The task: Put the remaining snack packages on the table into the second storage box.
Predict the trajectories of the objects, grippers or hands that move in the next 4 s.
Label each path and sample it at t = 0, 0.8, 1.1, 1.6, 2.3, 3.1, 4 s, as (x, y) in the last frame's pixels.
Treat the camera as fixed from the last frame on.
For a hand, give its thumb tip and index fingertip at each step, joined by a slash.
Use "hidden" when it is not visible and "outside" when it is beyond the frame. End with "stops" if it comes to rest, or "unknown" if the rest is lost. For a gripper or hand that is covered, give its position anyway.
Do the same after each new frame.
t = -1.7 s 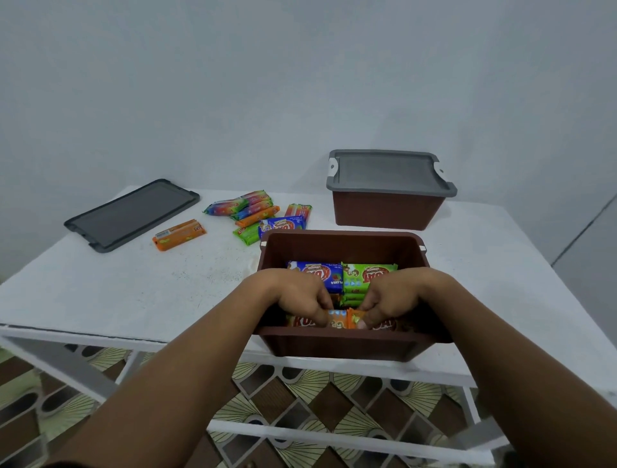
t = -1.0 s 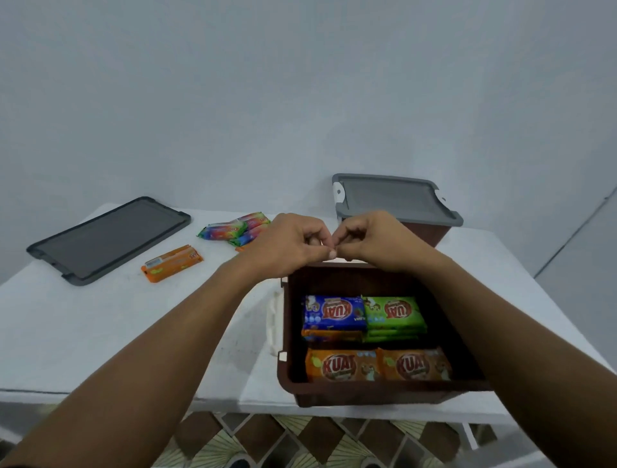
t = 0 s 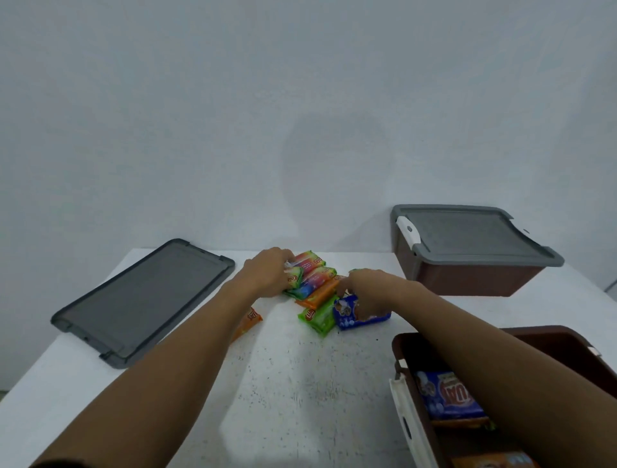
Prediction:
rainbow snack package: (289, 278) (302, 275) (352, 278) (471, 340) (478, 377) (476, 387) (474, 393)
blue snack package: (361, 312) (369, 285) (406, 281) (506, 340) (515, 377) (521, 388) (514, 380)
left hand: (286, 276)/(293, 259) (301, 268)/(297, 265) (396, 294)/(359, 269) (513, 377)/(493, 307) (516, 407)/(492, 346) (501, 412)/(499, 383) (499, 370)/(508, 367)
right hand: (362, 316)/(340, 294) (366, 276)/(355, 269) (400, 317)/(400, 270) (511, 376)/(475, 312) (526, 410)/(502, 350) (544, 421)/(520, 371) (531, 398)/(506, 362)

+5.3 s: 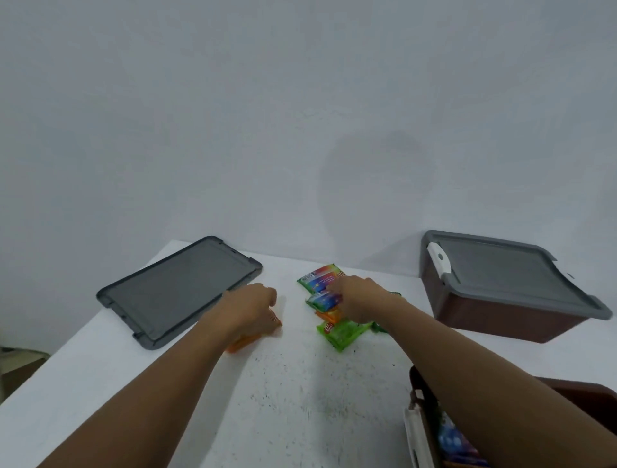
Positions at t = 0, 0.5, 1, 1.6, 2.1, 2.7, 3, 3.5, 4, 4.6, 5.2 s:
orange snack package: (254, 334) (261, 325) (299, 304) (459, 381) outside outside outside outside outside stops
rainbow snack package: (325, 299) (327, 304) (354, 295) (540, 374) outside outside outside outside outside stops
orange snack package: (331, 316) (331, 316) (331, 316) (331, 316) (331, 316) (331, 316) (331, 316) (331, 316) (331, 316) (331, 316) (349, 307)
rainbow snack package: (382, 325) (382, 325) (382, 325) (382, 325) (382, 325) (382, 325) (382, 325) (382, 325) (382, 325) (382, 325) (386, 312)
left hand: (279, 328)/(273, 304) (276, 326)/(272, 305) (315, 284)/(323, 294) (472, 368)/(473, 357) outside/(530, 465) outside outside outside (517, 433)/(516, 430) (367, 297)/(368, 304) (356, 321)/(344, 300)
right hand: (340, 303)/(329, 291) (341, 323)/(320, 294) (360, 289)/(346, 288) (538, 378)/(517, 361) outside outside outside outside (561, 459)/(551, 456) (409, 324)/(403, 331) (369, 306)/(387, 298)

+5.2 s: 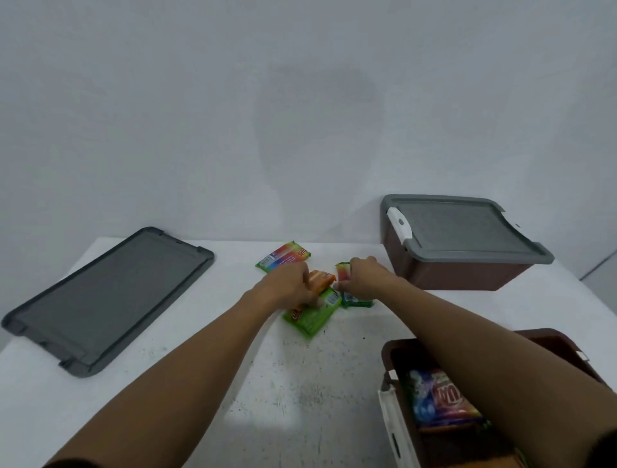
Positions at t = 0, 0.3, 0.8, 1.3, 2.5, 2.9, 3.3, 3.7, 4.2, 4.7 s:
orange snack package: (314, 287) (311, 286) (326, 280) (406, 287) (456, 382) (457, 382) (456, 381) (448, 380) stops
rainbow snack package: (353, 286) (356, 288) (378, 278) (469, 292) (525, 385) (529, 386) (527, 387) (541, 388) stops
left hand: (324, 302)/(308, 281) (307, 292)/(304, 277) (351, 297)/(324, 274) (437, 321)/(410, 268) (487, 412)/(471, 364) (486, 417)/(469, 380) (477, 419)/(466, 402) (494, 370)/(476, 368) (416, 307)/(412, 310) (275, 257)/(284, 263)
right hand: (335, 283)/(353, 271) (342, 296)/(357, 269) (370, 272)/(373, 270) (462, 322)/(445, 277) (520, 405)/(495, 332) (526, 413)/(509, 372) (523, 411)/(509, 377) (536, 382)/(512, 345) (431, 296)/(423, 294) (331, 302)/(320, 302)

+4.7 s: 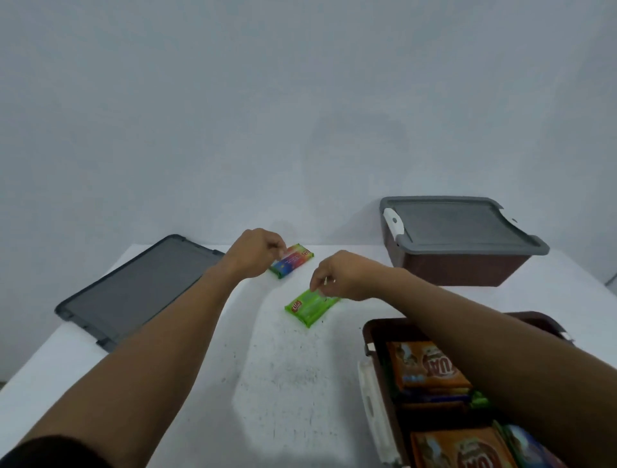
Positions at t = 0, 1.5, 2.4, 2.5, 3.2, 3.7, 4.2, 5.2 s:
rainbow snack package: (291, 260) (309, 258) (441, 407) (441, 429) (452, 448) (457, 448) (465, 452) (482, 464)
green snack package: (312, 304) (375, 270) (572, 397) (575, 408) (569, 455) (554, 446) (560, 449) (577, 459)
left hand: (276, 251)/(284, 257) (323, 251)/(314, 254) (479, 411)/(464, 380) (479, 436)/(462, 403) (485, 458)/(468, 430) outside/(474, 428) (494, 467)/(475, 429) (427, 363)/(405, 351)
right hand: (323, 290)/(314, 290) (380, 258)/(369, 254) (566, 371)/(539, 366) (565, 382)/(544, 379) (551, 457)/(513, 419) (541, 462)/(505, 433) (545, 467)/(502, 434) (532, 359)/(544, 351)

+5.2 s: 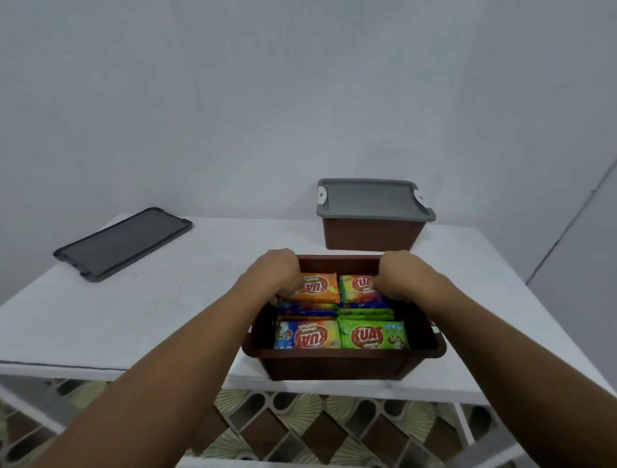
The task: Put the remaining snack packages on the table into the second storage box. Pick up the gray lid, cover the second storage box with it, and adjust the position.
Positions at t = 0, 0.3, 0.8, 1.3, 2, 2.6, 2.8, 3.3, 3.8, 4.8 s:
gray plastic lid: (123, 243) (123, 243) (123, 243) (123, 243) (123, 243) (119, 239) (120, 239) (124, 227) (184, 225) (358, 255)
left hand: (299, 283)/(287, 276) (301, 291)/(286, 275) (301, 263)/(295, 259) (236, 224)/(237, 230) (90, 224)/(89, 229) (62, 251)/(64, 252) (70, 252)/(73, 248) (46, 247)/(50, 244) (101, 227)/(109, 227) (240, 253)/(252, 249)
right hand: (374, 281)/(386, 278) (351, 294)/(368, 283) (348, 269)/(353, 259) (276, 226)/(272, 227) (143, 196)/(144, 202) (160, 204)/(165, 213) (166, 209)/(161, 212) (176, 193)/(177, 191) (261, 204)/(256, 198) (471, 246)/(464, 240)

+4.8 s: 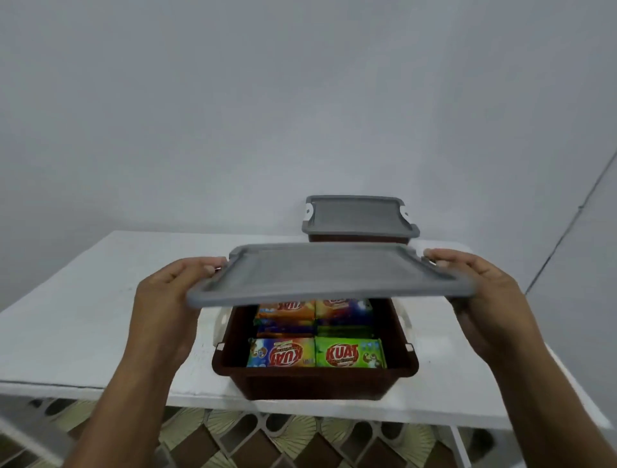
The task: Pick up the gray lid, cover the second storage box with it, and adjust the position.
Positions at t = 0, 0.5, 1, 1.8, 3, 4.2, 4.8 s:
gray plastic lid: (326, 273) (318, 306) (316, 316) (315, 322) (316, 322) (315, 320) (243, 278)
brown storage box: (315, 347) (315, 347) (315, 347) (315, 347) (315, 347) (314, 383) (249, 336)
left hand: (211, 271)/(221, 267) (234, 288)/(237, 281) (233, 303)/(237, 296) (233, 310)/(229, 300) (228, 306)/(244, 314) (244, 288)/(242, 304) (180, 250)/(182, 266)
right hand: (439, 264)/(432, 258) (406, 300)/(406, 286) (399, 307)/(400, 294) (409, 322)/(394, 322) (385, 310)/(386, 320) (391, 287)/(382, 304) (312, 253)/(308, 267)

